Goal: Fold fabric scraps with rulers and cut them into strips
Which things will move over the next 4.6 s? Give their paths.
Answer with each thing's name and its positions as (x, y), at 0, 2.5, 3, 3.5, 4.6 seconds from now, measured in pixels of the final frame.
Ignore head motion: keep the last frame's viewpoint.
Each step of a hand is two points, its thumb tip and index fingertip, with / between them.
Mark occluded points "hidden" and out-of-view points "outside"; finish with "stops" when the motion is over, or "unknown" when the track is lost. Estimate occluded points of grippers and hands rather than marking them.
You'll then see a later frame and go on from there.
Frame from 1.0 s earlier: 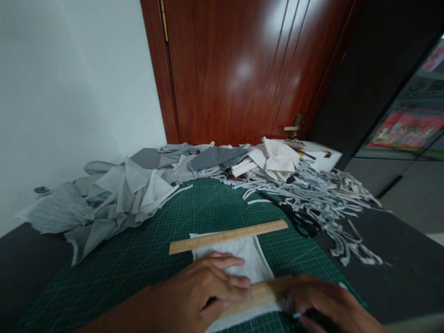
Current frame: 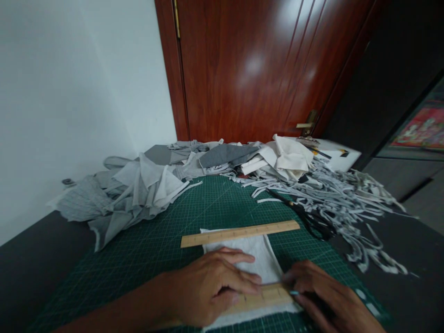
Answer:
light grey fabric square: (254, 268) (242, 252) stops
long wooden ruler: (255, 299) (202, 302) (221, 301) (247, 291) (243, 294)
left hand: (237, 300)/(265, 295) (221, 297)/(209, 302) (233, 307)/(231, 316) (231, 305)/(238, 315) (231, 306)/(240, 313)

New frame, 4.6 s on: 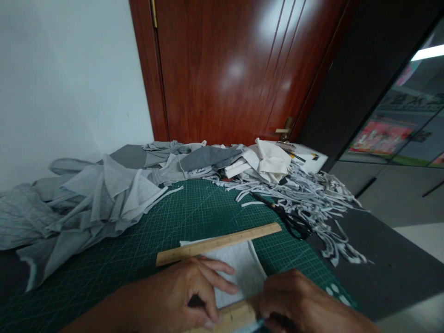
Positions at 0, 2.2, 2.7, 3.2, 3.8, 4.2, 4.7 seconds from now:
light grey fabric square: (240, 277) (240, 277) (240, 277) (225, 289) (201, 310) (198, 259) (172, 219)
long wooden ruler: (230, 317) (186, 228) (156, 209) (105, 245) stops
short wooden ruler: (221, 241) (221, 225) (229, 219) stops
black scissors: (287, 216) hidden (280, 213) (286, 216) (298, 213) (246, 193) (221, 203)
left hand: outside (174, 235)/(171, 245) (151, 210)/(150, 218) (191, 254)/(188, 214) (205, 239)/(200, 233) (208, 217)/(200, 200) (178, 199)/(180, 191)
right hand: (274, 322)/(264, 332) (251, 227)/(247, 223) (290, 224)/(288, 217) (290, 227)/(286, 217) (287, 220)/(290, 218) (240, 194)/(240, 197) (210, 226)/(221, 210)

